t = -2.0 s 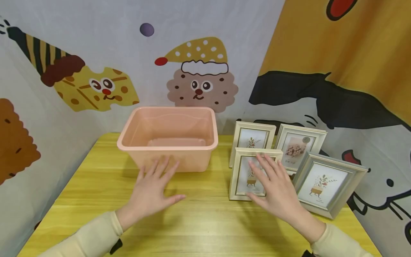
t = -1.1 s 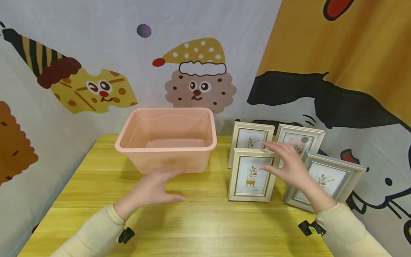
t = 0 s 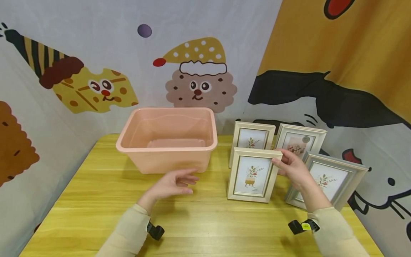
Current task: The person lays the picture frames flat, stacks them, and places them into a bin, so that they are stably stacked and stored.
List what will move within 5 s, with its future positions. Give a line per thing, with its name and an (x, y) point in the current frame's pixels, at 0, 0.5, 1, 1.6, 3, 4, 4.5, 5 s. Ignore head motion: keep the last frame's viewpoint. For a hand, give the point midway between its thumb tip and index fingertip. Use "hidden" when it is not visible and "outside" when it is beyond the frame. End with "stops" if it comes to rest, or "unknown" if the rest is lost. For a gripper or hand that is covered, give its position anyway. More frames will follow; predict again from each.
cream picture frame with deer print: (253, 176) (247, 179) (241, 180) (239, 175) (216, 187) (212, 192) stops
left hand: (196, 181) (203, 178) (207, 176) (202, 177) (186, 174) (184, 175) (185, 177) (186, 179)
right hand: (273, 156) (274, 161) (270, 162) (268, 162) (247, 186) (241, 193) stops

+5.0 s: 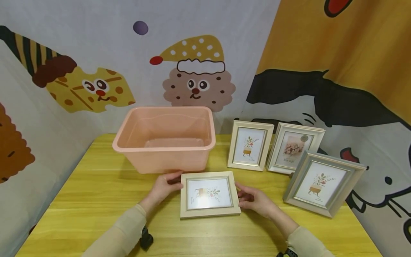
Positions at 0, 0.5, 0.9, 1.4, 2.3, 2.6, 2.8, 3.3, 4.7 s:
left hand: (184, 179) (184, 180) (184, 179) (187, 175) (214, 181) (226, 183) (232, 184) (243, 193) (252, 197)
right hand: (238, 195) (238, 196) (242, 192) (252, 181) (285, 163) (296, 159) (305, 156) (329, 151) (353, 166)

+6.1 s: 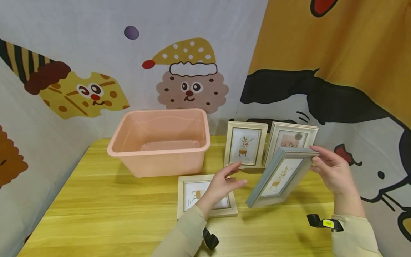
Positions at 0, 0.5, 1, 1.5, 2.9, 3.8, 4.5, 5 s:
gray picture frame with deer print: (281, 177) (276, 177) (271, 171) (268, 167) (241, 168) (217, 178) (206, 185) (205, 189)
left hand: (245, 172) (239, 170) (236, 175) (238, 181) (209, 173) (183, 166) (174, 169) (175, 173)
right hand: (314, 153) (307, 152) (304, 149) (302, 149) (275, 157) (250, 170) (237, 181) (236, 186)

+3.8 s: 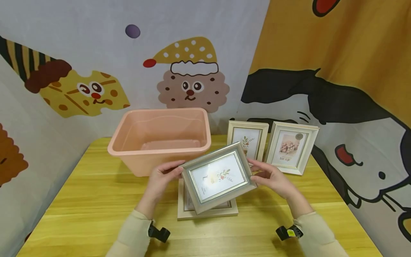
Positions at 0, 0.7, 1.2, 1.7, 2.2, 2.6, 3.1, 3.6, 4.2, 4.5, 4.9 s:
gray picture frame with deer print: (218, 178) (206, 184) (205, 188) (206, 191) stops
left hand: (184, 166) (174, 168) (175, 172) (177, 175) (178, 178) (179, 179) (179, 179) (179, 179) (176, 180) (174, 180) (178, 181)
right hand: (251, 169) (238, 181) (237, 186) (235, 189) (236, 191) (235, 191) (235, 191) (235, 191) (243, 185) (260, 170) (283, 149)

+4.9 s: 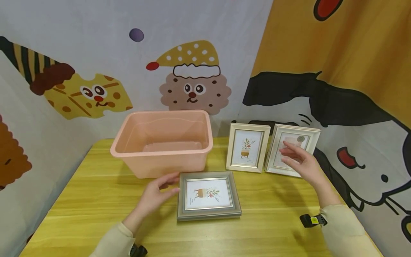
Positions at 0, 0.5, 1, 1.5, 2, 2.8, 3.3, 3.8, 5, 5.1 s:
white picture frame with pink flower print: (292, 151) (292, 151) (292, 151) (292, 151) (291, 154) (302, 155) (302, 158) (281, 159) (255, 155) (254, 155)
left hand: (180, 183) (192, 189) (204, 191) (211, 191) (222, 189) (229, 180) (231, 175) (232, 170) (235, 179) (234, 178)
right hand: (284, 151) (307, 134) (322, 132) (318, 133) (318, 135) (334, 140) (333, 141) (306, 140) (280, 142) (279, 143)

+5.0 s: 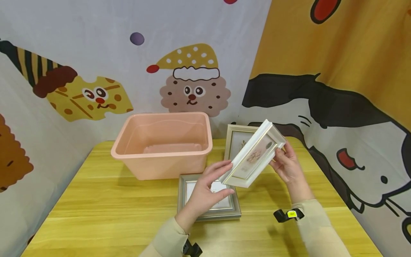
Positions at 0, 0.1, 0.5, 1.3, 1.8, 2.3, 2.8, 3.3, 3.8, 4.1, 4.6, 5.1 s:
white picture frame with pink flower print: (254, 156) (253, 156) (248, 155) (237, 160) (226, 168) (220, 176) (215, 185) (210, 190) (209, 193) stops
left hand: (234, 179) (233, 179) (225, 175) (210, 173) (197, 171) (188, 172) (183, 176) (180, 175) (180, 175) (181, 175) (181, 180) (183, 200)
right hand: (279, 144) (278, 144) (274, 144) (266, 148) (255, 158) (249, 167) (246, 180) (240, 189) (238, 194) stops

